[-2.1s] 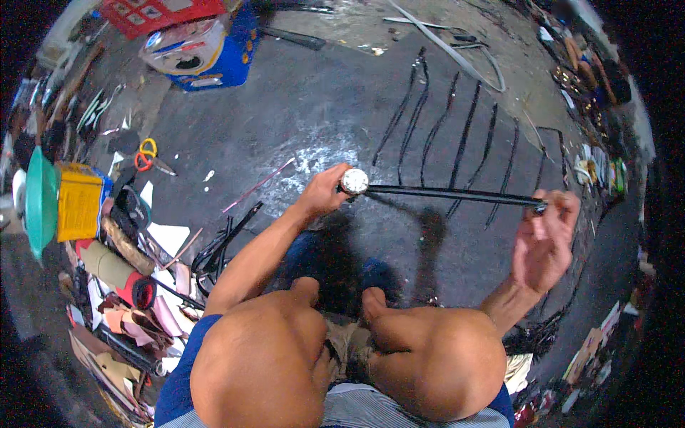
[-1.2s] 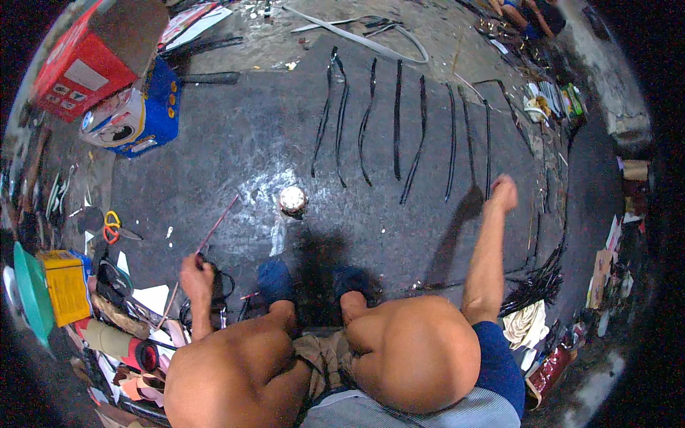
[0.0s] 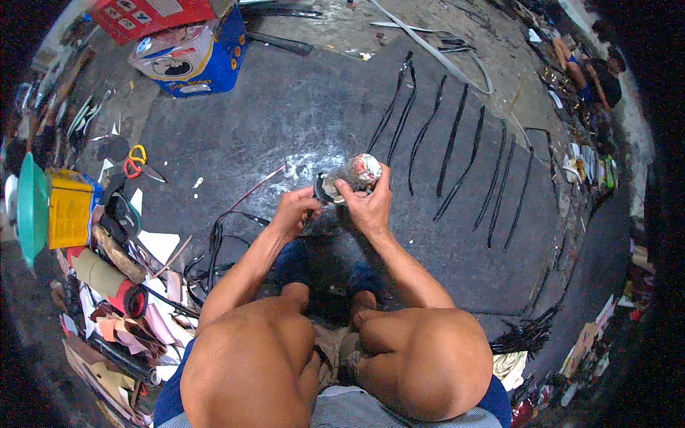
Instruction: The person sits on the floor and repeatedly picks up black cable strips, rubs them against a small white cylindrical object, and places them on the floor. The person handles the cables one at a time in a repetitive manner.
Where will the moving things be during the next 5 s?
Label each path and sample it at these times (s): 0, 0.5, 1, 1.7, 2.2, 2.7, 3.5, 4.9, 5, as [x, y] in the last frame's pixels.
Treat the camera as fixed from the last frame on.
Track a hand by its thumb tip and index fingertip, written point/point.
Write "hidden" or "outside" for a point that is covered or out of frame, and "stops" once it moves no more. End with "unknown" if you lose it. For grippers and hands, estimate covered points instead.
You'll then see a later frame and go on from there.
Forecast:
white-topped cylindrical bottle: [354, 175] [374, 180] [342, 186] [342, 187] [341, 188] [341, 188] [352, 172] [342, 185] [344, 186]
black strip: [228, 217] [243, 219] [244, 216] [406, 184] [431, 98] [338, 94] [325, 105] stops
black strip: hidden hidden hidden hidden [214, 267] [229, 253] [230, 260] [225, 257] [234, 251]
left hand: [318, 207]/[325, 191] [322, 195]/[322, 188] [342, 203]/[341, 170] [342, 199]/[340, 176] [280, 212]/[266, 196] [221, 243]/[218, 243] [313, 205]/[319, 187] [342, 201]/[342, 175] [341, 201]/[340, 174]
right hand: [340, 179]/[366, 163] [362, 185]/[391, 167] [344, 202]/[357, 178] [474, 184]/[485, 172] [508, 17]/[502, 7] [354, 109]/[361, 105] [343, 181]/[364, 163] [358, 187]/[365, 177] [375, 182]/[385, 170]

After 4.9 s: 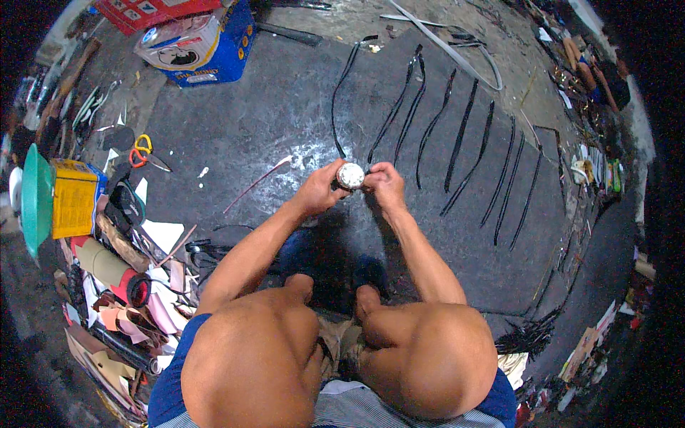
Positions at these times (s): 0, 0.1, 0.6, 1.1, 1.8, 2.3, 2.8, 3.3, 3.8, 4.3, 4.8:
white-topped cylindrical bottle: [350, 177] [352, 178] [354, 177] [354, 180] [351, 179] [377, 156] [395, 174] [353, 176] [346, 177] [345, 176] [352, 178]
black strip: [230, 246] [239, 240] [506, 153] [420, 19] [375, 91] stops
black strip: hidden hidden [242, 216] [242, 213] [251, 226] [273, 224] [280, 223] [271, 223] [247, 232] [298, 207] [494, 112]
left hand: [350, 193]/[350, 167] [349, 193]/[349, 166] [350, 194]/[350, 166] [248, 195]/[231, 200] [273, 171]/[269, 174] [327, 194]/[330, 182] [323, 202]/[326, 196] [328, 180]/[326, 182] [348, 195]/[346, 167] [346, 193]/[345, 166] [352, 195]/[355, 164]
right hand: [367, 180]/[373, 170] [384, 175]/[395, 163] [611, 125]/[598, 91] outside [352, 191]/[354, 165] [368, 165]/[388, 151] [387, 179]/[407, 173] [346, 189]/[365, 168] [365, 191]/[370, 172] [385, 176]/[399, 170] [610, 117]/[591, 79]

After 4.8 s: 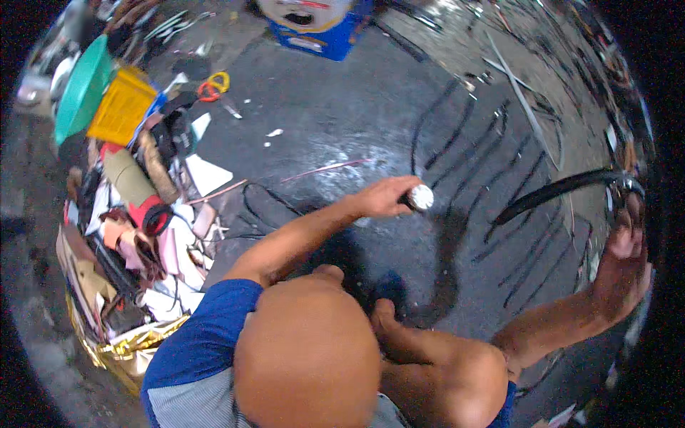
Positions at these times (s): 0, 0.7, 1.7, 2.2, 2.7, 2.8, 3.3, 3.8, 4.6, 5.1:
white-topped cylindrical bottle: [418, 197] [413, 197] [443, 196] [457, 211] [417, 198] [414, 197] [413, 196] [409, 193] [415, 196] [415, 196]
black strip: [557, 188] [395, 81] [392, 95] stops
black strip: [255, 193] [253, 192] [301, 194] [308, 182] [311, 178] [315, 177] [319, 177] [508, 228] [541, 266] [557, 287]
left hand: [406, 212]/[419, 185] [299, 229]/[309, 219] [381, 200]/[386, 183] [383, 209]/[385, 205] [394, 192]/[396, 181] [400, 201]/[408, 179] [401, 210]/[414, 183] [396, 205]/[408, 180] [272, 264]/[275, 269] [290, 254]/[284, 246]
right hand: [640, 227]/[637, 191] [431, 97]/[437, 93] [434, 197]/[452, 189] [446, 210]/[463, 211] [402, 205]/[427, 191] [403, 206]/[426, 191] [415, 204]/[418, 198] [590, 265]/[598, 259] [572, 325]/[573, 314] [504, 249]/[506, 245]

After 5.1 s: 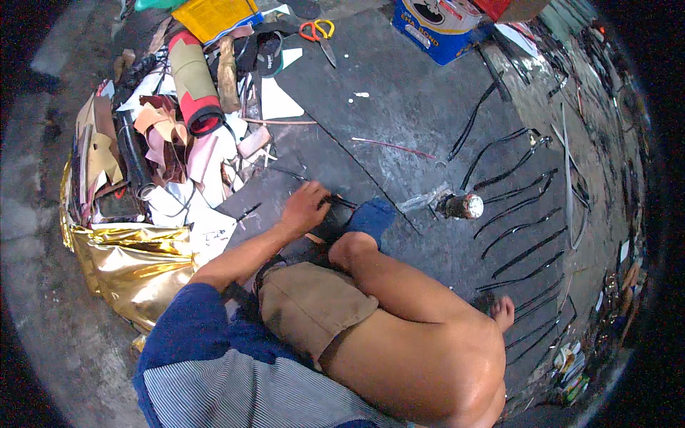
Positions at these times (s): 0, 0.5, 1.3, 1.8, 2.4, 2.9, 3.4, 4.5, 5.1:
white-topped cylindrical bottle: [462, 207] [463, 208] [482, 226] [476, 211] [462, 206] [457, 200] stops
black strip: [321, 193] [307, 191] [371, 200] [395, 186] [405, 176] [520, 249] [558, 339] hidden hidden
scissors with red and yellow handles: [320, 37] [320, 37] [320, 37] [320, 37] [320, 37] [320, 37] [320, 37] [320, 37] [303, 36]
left hand: [321, 208]/[319, 198] [340, 201]/[341, 197] [415, 210]/[424, 212] [430, 194]/[428, 193] [440, 215]/[458, 198] [437, 208]/[454, 193] [430, 207]/[456, 185] [297, 86]/[287, 85] [303, 56]/[293, 58]
right hand: [501, 296]/[503, 294] [453, 213]/[476, 198] [464, 223]/[483, 226] [456, 210]/[480, 210] [445, 218]/[450, 213] [533, 266]/[545, 264] [594, 383]/[596, 384] [445, 232]/[446, 229] [419, 230]/[426, 226]

